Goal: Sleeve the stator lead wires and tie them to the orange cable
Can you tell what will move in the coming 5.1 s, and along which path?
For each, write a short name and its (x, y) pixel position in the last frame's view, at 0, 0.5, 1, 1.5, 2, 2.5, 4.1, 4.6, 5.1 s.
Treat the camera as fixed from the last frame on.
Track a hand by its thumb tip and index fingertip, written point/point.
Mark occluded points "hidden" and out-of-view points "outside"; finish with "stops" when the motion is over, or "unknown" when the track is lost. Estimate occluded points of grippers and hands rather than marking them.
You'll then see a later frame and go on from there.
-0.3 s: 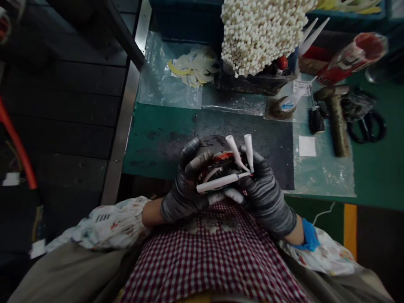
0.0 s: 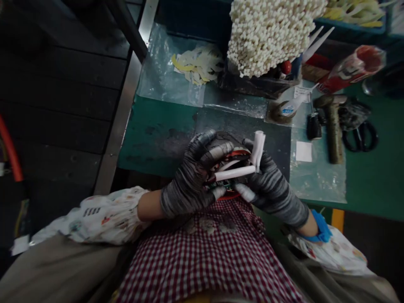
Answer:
stator with white sleeved leads and orange cable: (230, 166) (227, 162) (184, 142) (185, 136) (187, 139) (192, 140) (183, 142) (186, 138) (190, 136)
curved green circuit board: (222, 184) (222, 182) (182, 153) (180, 146) (192, 150) (196, 151) hidden (188, 153) (193, 148)
white cable tie: hidden hidden hidden hidden (303, 68) hidden hidden (196, 146) (205, 132)
left hand: (225, 184)/(231, 147) (224, 183)/(229, 146) (184, 144)/(172, 93) (176, 161)/(190, 151) (191, 159)/(192, 152) (198, 160)/(192, 153) (197, 156)/(196, 152) (162, 149)/(181, 154) (182, 151)/(179, 149)
right hand: (238, 182)/(229, 175) (232, 177)/(226, 162) (191, 134)/(185, 123) (244, 98)/(248, 90) (304, 91)/(293, 94) unknown

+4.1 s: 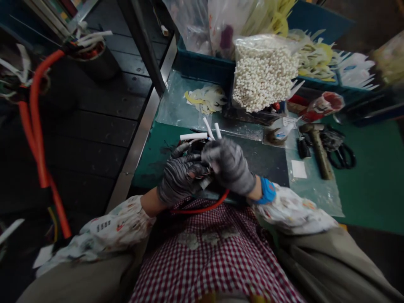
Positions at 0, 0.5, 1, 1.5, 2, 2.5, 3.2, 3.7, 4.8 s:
stator with white sleeved leads and orange cable: (197, 162) (199, 159) (204, 157) (202, 150) (203, 150) (206, 150) (203, 152) (206, 151) (202, 150)
curved green circuit board: hidden (201, 172) (206, 168) (212, 157) (215, 156) (216, 157) (217, 157) (218, 157) (212, 157)
white cable tie: hidden (206, 165) (217, 153) hidden hidden hidden hidden hidden (218, 141)
white cable tie: hidden hidden hidden hidden (228, 173) (212, 179) (208, 168) (210, 163) (202, 162)
small white glue bottle: (283, 132) (283, 132) (283, 132) (283, 132) (283, 132) (283, 132) (283, 132) (283, 132) (293, 128)
left hand: (210, 174)/(209, 171) (180, 168)/(195, 173) (197, 170)/(195, 169) (203, 163)/(199, 162) (206, 168)/(200, 162) (205, 170)/(203, 162) (207, 167)/(201, 161) (207, 170)/(202, 162) (169, 158)/(182, 141)
right hand: (198, 164)/(197, 168) (207, 157)/(206, 142) (239, 120)/(240, 110) (275, 102)/(280, 103) (261, 156)/(264, 155) (223, 199)/(211, 189) (209, 158)/(205, 155) (208, 173)/(205, 166) (286, 135)/(294, 133)

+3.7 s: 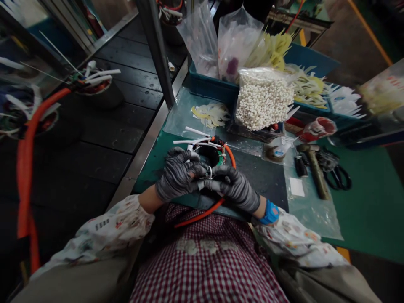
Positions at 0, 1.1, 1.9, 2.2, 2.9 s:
stator with white sleeved leads and orange cable: (207, 161) (204, 160) (211, 179) (211, 184) (230, 177)
curved green circuit board: (218, 167) (213, 167) (219, 189) (218, 195) (232, 187)
white cable tie: hidden (219, 152) (236, 201) (230, 201) (244, 189)
white cable tie: (210, 173) (203, 172) (211, 218) (213, 224) (229, 217)
small white glue bottle: (280, 150) (288, 144) (218, 206) (225, 211) (247, 203)
left hand: (207, 179)/(203, 171) (172, 165)/(185, 149) (204, 181)/(211, 161) (203, 202)/(218, 178) (242, 177)/(247, 163)
right hand: (208, 182)/(206, 175) (284, 150)/(292, 149) (217, 211)/(215, 197) (214, 212)/(213, 200) (236, 202)/(235, 198)

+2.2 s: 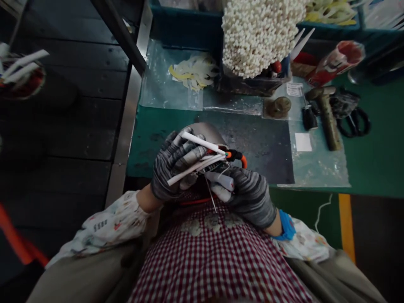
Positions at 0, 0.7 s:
stator with white sleeved leads and orange cable: (203, 156) (223, 145)
curved green circuit board: (213, 167) (228, 156)
white cable tie: (225, 170) (240, 156)
white cable tie: (211, 195) (226, 186)
small white glue bottle: (222, 181) (248, 168)
left hand: (194, 176)/(208, 149) (234, 141)/(241, 125)
right hand: (211, 183)/(209, 172) (233, 170)/(232, 166)

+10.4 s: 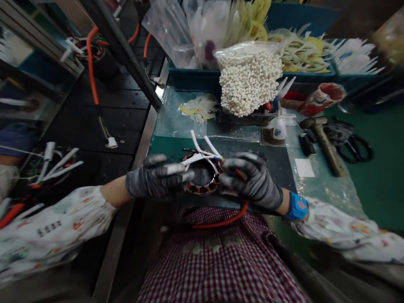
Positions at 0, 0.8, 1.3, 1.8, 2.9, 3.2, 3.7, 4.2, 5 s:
curved green circuit board: hidden hidden (230, 194) (235, 201) (231, 197) (241, 204) (252, 191) (264, 176) (233, 175)
left hand: (178, 181)/(183, 176) (231, 188)/(239, 185) (230, 193)/(230, 193) unknown
right hand: (220, 184)/(217, 171) (284, 201)/(286, 159) (233, 213)/(224, 209) (247, 207)/(233, 207) (242, 212)/(230, 209) (243, 205)/(237, 206) (248, 205)/(236, 202) (262, 180)/(262, 179) (224, 184)/(223, 176)

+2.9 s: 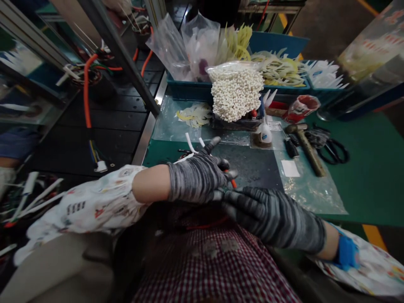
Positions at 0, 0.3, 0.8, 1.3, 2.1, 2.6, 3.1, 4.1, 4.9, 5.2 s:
curved green circuit board: (221, 193) (230, 199) (239, 186) (248, 171) (222, 170) (220, 171) (208, 174) (235, 161) (189, 176) (185, 181)
pale yellow insulation strip: hidden hidden hidden hidden hidden hidden hidden (195, 151) (185, 181) hidden
left hand: (225, 185)/(234, 172) (240, 222)/(236, 163) (227, 193)/(230, 181) (226, 193)/(234, 177) (210, 175)/(216, 166) (205, 173)/(205, 173) (192, 146)/(190, 149) (185, 152)/(187, 146) (188, 203)/(193, 198) (180, 175)/(183, 153)
right hand: (229, 204)/(220, 204) (231, 198)/(227, 201) (236, 199)/(226, 197) (246, 174)/(247, 174) (213, 178)/(214, 173) (213, 177)/(213, 171) (201, 185)/(199, 174) (236, 171)/(230, 169) (193, 182)/(185, 175) (185, 183)/(184, 177)

